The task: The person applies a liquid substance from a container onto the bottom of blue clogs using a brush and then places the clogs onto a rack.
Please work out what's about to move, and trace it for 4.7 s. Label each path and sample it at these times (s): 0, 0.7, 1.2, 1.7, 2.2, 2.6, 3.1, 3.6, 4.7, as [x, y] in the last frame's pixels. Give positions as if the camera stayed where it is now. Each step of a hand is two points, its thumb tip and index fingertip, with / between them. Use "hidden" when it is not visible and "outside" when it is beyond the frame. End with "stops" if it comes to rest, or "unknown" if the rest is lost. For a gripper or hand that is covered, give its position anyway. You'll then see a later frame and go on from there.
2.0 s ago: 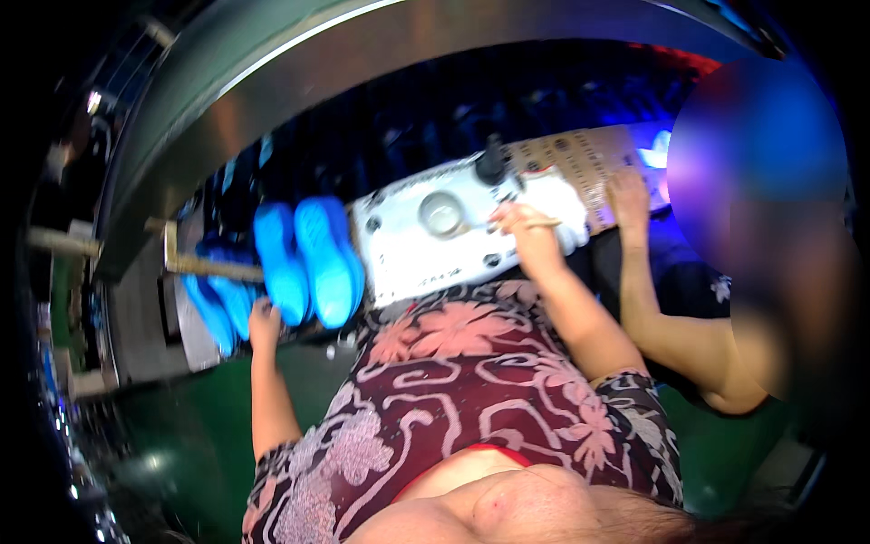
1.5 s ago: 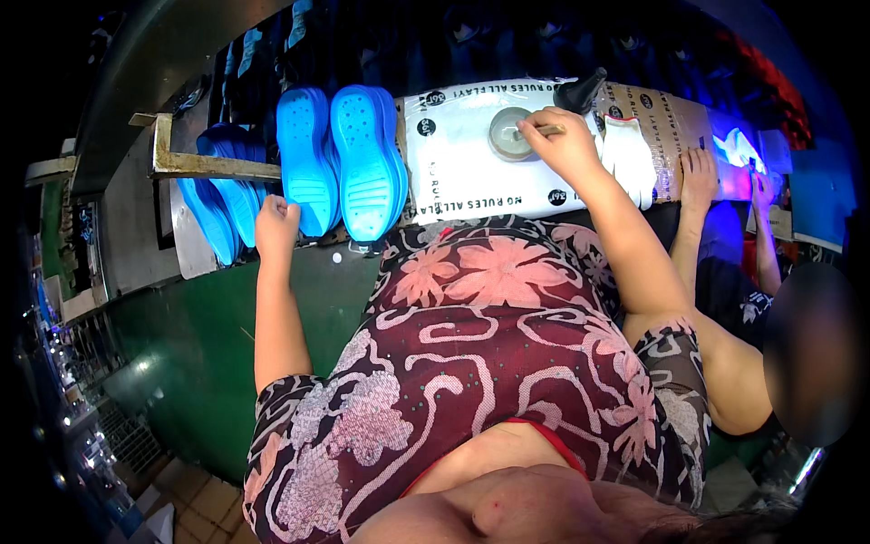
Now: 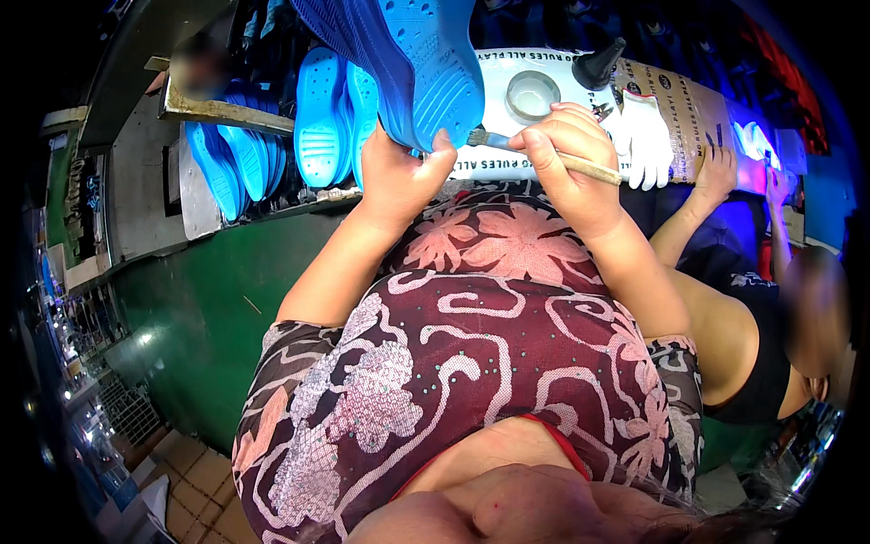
wooden-handled brush: [546, 155] [547, 152] [538, 158] [543, 155] [554, 151] [551, 158] [558, 167] [628, 181] [597, 163]
blue clog sole: [419, 57] [426, 72] [416, 78] [430, 77] [442, 79] [446, 85] [436, 84] [528, 31] hidden
left hand: [445, 135]/[428, 106] [444, 142]/[429, 106] [448, 139]/[435, 110] [447, 135]/[427, 99] [452, 137]/[433, 99] [456, 137]/[438, 96] [453, 138]/[436, 102] [445, 158]/[466, 77] [328, 156]/[313, 126]
right hand: [526, 132]/[526, 147] [522, 130]/[530, 146] [514, 135]/[521, 150] [514, 132]/[524, 145] [524, 125]/[534, 142] [518, 134]/[533, 147] [523, 142]/[540, 158] [621, 152]/[604, 167] [596, 136]/[577, 152]

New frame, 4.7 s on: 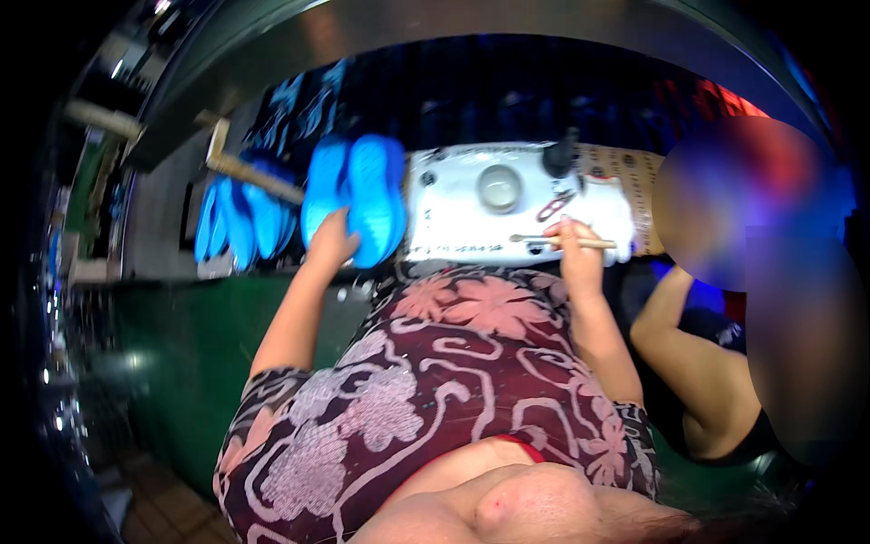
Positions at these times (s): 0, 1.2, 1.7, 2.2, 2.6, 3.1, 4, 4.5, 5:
wooden-handled brush: [563, 242] [558, 185] [516, 229] [514, 228] [515, 226] [501, 234] [539, 253] [579, 252] [580, 256]
blue clog sole: [374, 197] [380, 190] [421, 154] [415, 162] [411, 164] [394, 173] [466, 203] [501, 169] hidden
left hand: [353, 233]/[343, 206] [397, 230]/[396, 213] [436, 214]/[414, 177] [435, 220]/[411, 182] [436, 220]/[414, 186] [440, 220]/[435, 200] [443, 214]/[441, 195] [460, 240]/[480, 180] [687, 26]/[688, 22]
right hand: [561, 220]/[548, 235] [557, 164]/[545, 176] [509, 205]/[501, 220] [495, 209]/[496, 221] [490, 210]/[498, 218] [476, 219]/[489, 228] [486, 221]/[498, 232] [563, 230]/[563, 245] [576, 235]/[568, 247]

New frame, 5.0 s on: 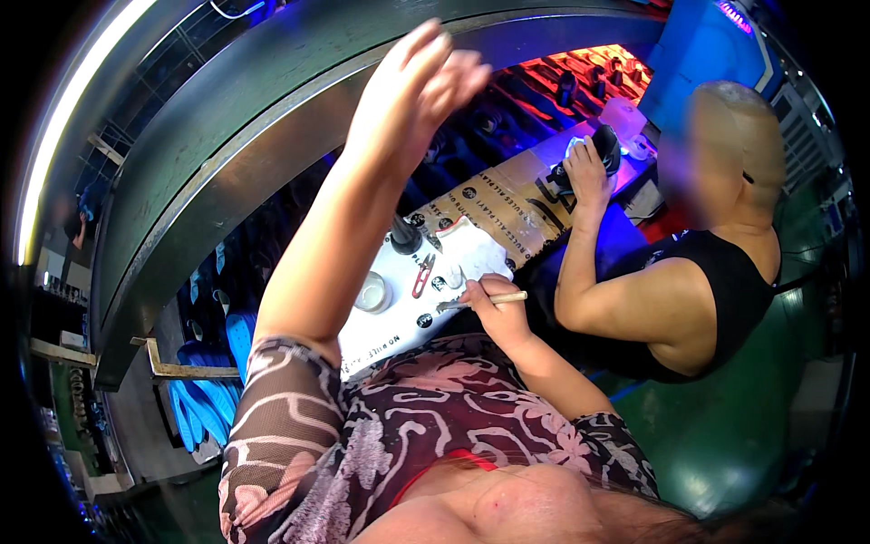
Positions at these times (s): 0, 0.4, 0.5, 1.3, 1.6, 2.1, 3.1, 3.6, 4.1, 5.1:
wooden-handled brush: [483, 301] [448, 300] [424, 302] [427, 297] [399, 296] [371, 326] [368, 335] [368, 339] [431, 302] [437, 309]
blue clog sole: [239, 343] [239, 343] [236, 366] [183, 388] [199, 350] [250, 313] [257, 319] [288, 310] [197, 308] hidden
left hand: [440, 42]/[449, 33] [252, 358]/[240, 345] [254, 385]/[241, 373] [258, 386]/[265, 388] [288, 354]/[281, 343] [317, 345]/[308, 333] [318, 346]/[305, 335] [324, 344]/[305, 329] [261, 358]/[259, 315] [273, 378]/[264, 376]
right hand: [468, 286]/[469, 299] [432, 286]/[432, 302] [404, 292]/[408, 308] [410, 278]/[412, 297] [383, 275]/[383, 298] [345, 320]/[361, 329] [342, 330]/[357, 334] [337, 338]/[352, 340] [407, 292]/[415, 306] [424, 294]/[422, 309]

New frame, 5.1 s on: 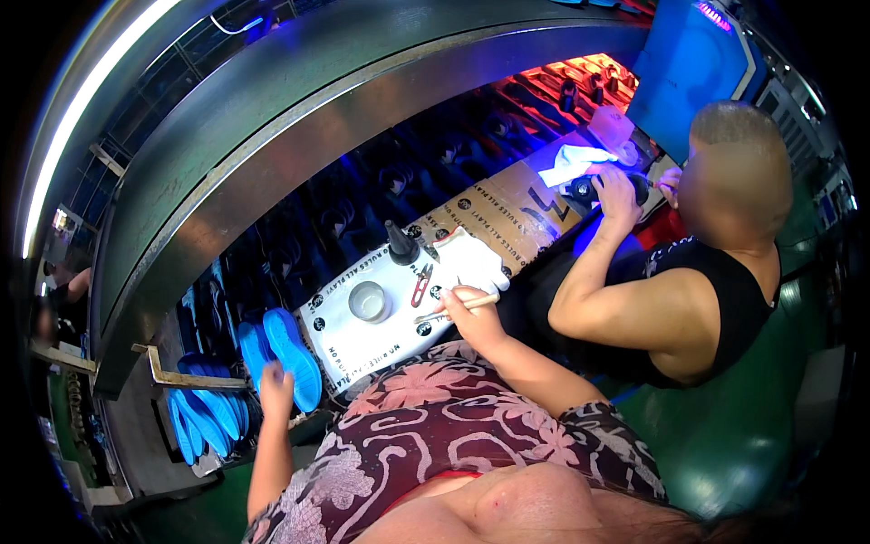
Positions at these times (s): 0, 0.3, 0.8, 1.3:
wooden-handled brush: [457, 309] [418, 330] [441, 309] [445, 310]
left hand: [287, 388]/[278, 387] [302, 415]/[308, 416] [326, 386]/[322, 385] [306, 362]/[311, 354]
right hand: [445, 295]/[442, 310] [411, 310]/[411, 325] [427, 294]/[426, 312] [431, 293]/[429, 312]

